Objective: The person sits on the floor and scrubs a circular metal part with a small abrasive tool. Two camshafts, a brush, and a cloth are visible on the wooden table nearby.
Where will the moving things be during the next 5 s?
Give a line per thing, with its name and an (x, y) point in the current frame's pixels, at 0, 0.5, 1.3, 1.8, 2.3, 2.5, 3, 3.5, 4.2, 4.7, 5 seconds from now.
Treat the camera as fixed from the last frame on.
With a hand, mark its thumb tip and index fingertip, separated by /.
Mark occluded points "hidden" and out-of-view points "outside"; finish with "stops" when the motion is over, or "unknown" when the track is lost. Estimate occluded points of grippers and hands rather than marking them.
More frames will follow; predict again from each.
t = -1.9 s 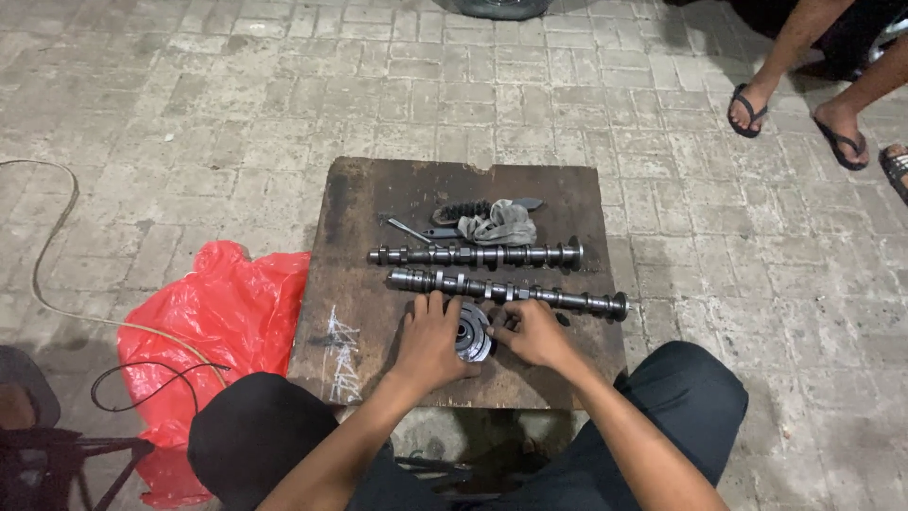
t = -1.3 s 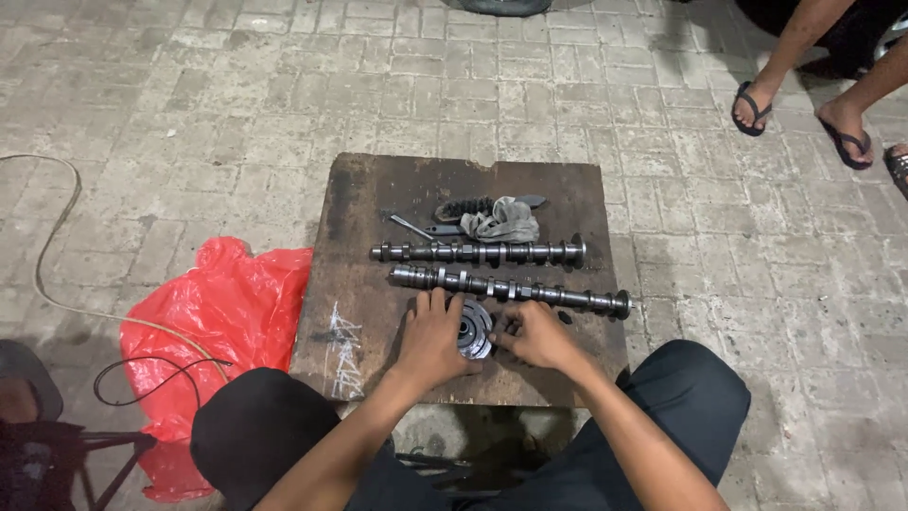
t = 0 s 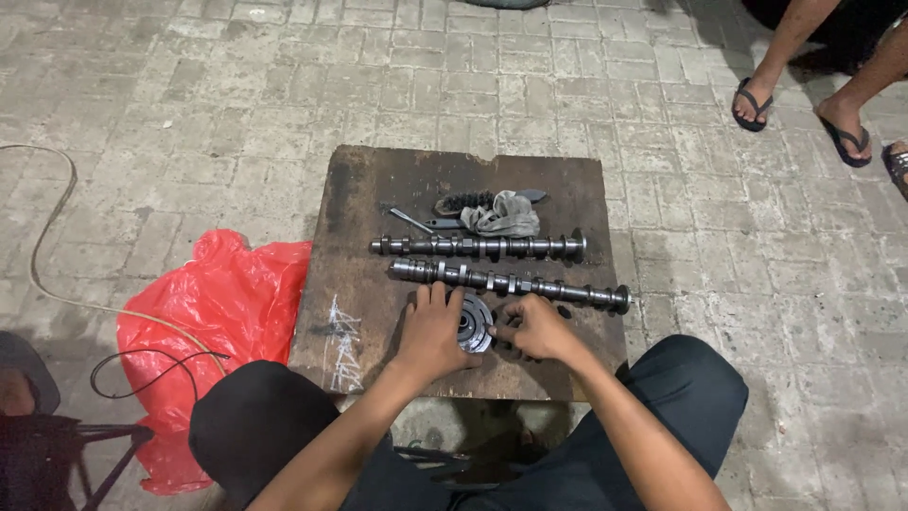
small dark abrasive piece: (495, 325) (494, 308) (494, 316) (494, 310) (493, 315) (494, 311) (492, 314) (487, 342) (485, 347) (487, 339) (484, 347)
left hand: (480, 359)/(458, 290) (480, 357)/(455, 289) (481, 356)/(455, 288) (480, 357)/(457, 289) (481, 358)/(457, 290) (480, 356)/(456, 289) (480, 356)/(456, 289) (478, 357)/(456, 289) (478, 356)/(456, 289) (456, 354)/(456, 290) (473, 362)/(455, 293)
right hand: (498, 328)/(505, 336) (500, 319)/(502, 325) (495, 320)/(500, 328) (497, 316)/(503, 327) (498, 320)/(501, 325) (496, 322)/(500, 326) (497, 321)/(502, 323) (490, 348)/(492, 337) (480, 344)/(490, 345) (491, 337)/(495, 334) (486, 351)/(485, 338)

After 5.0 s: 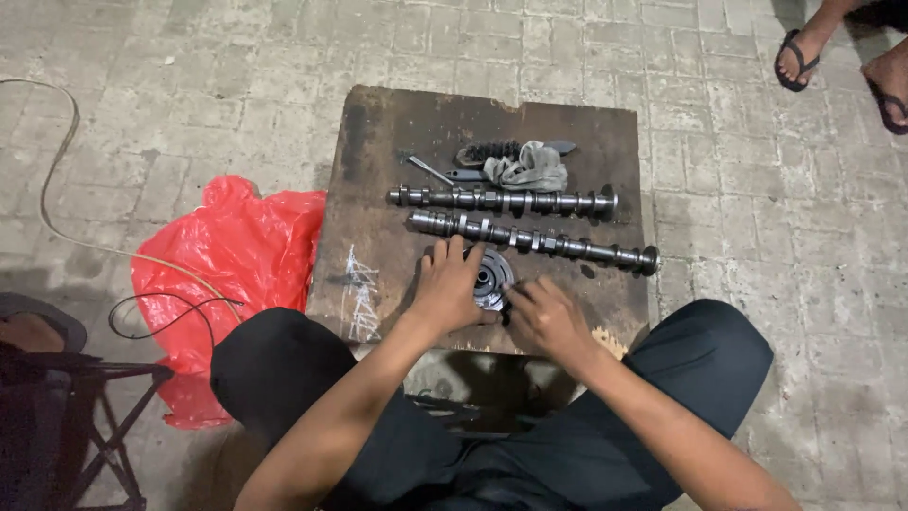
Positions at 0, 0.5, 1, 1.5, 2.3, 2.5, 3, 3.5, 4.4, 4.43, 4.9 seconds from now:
small dark abrasive piece: (505, 304) (497, 318) (499, 304) (506, 301) (509, 299) (506, 302) (508, 304) (497, 318) (503, 309) (503, 309) (494, 324)
left hand: (493, 318)/(478, 248) (489, 324)/(474, 252) (490, 323)/(479, 259) (486, 317)/(484, 262) (492, 318)/(490, 252) (489, 315)/(488, 250) (483, 322)/(489, 258) (484, 323)/(486, 265) (481, 327)/(482, 264) (481, 325)/(481, 265) (470, 318)/(473, 269)
right hand: (507, 307)/(507, 295) (501, 320)/(519, 324) (509, 306)/(508, 300) (513, 297)/(508, 293) (514, 297)/(508, 300) (515, 297)/(509, 303) (510, 300)/(503, 300) (502, 316)/(498, 312) (508, 304)/(501, 302) (507, 307)/(500, 304) (497, 322)/(492, 320)

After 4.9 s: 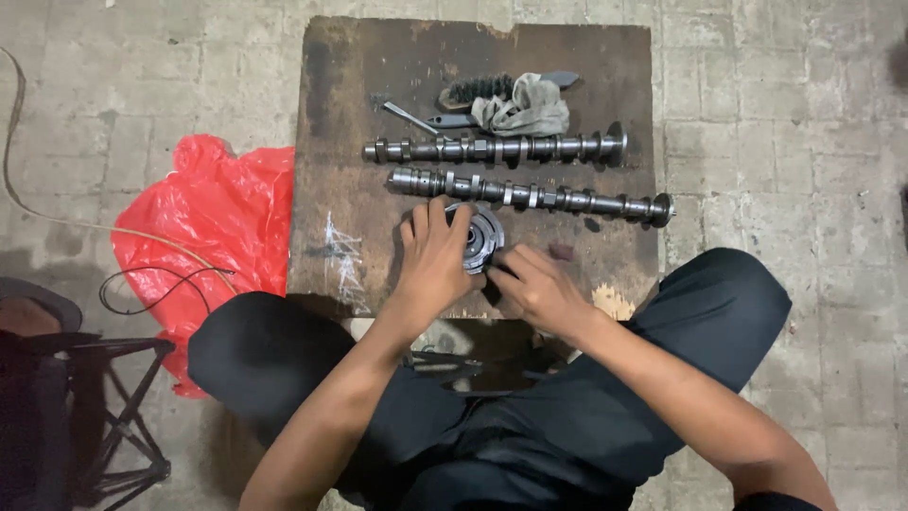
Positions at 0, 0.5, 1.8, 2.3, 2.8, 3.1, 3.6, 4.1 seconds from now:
left hand: (467, 273)/(467, 220) (484, 280)/(466, 223) (477, 282)/(475, 216) (476, 281)/(477, 214) (480, 279)/(475, 212) stops
right hand: (495, 276)/(491, 274) (502, 259)/(499, 261) (499, 275)/(496, 267) (501, 269)/(493, 264) (501, 265)/(502, 261) (498, 268)/(493, 264) (504, 272)/(496, 269) (507, 274)/(502, 268)

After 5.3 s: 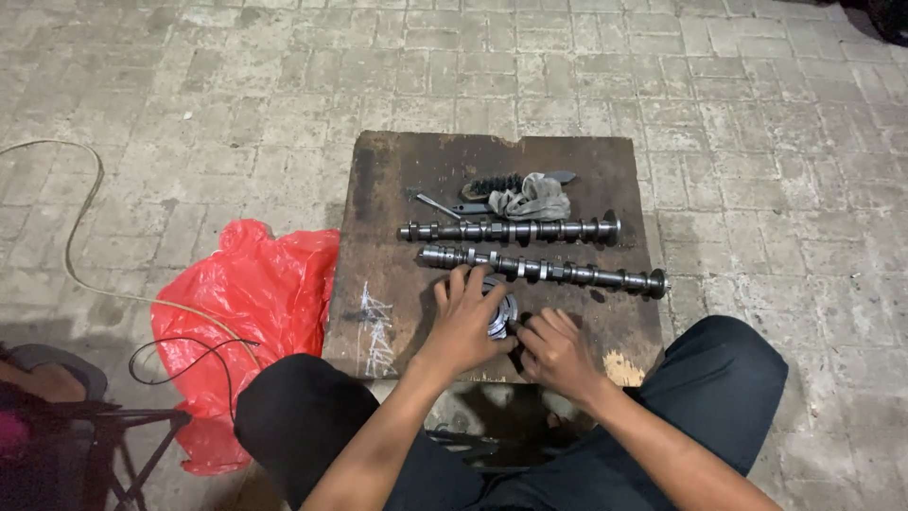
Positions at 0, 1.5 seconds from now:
small dark abrasive piece: (518, 343) (510, 327)
left hand: (510, 343)/(502, 298) (499, 341)/(497, 270)

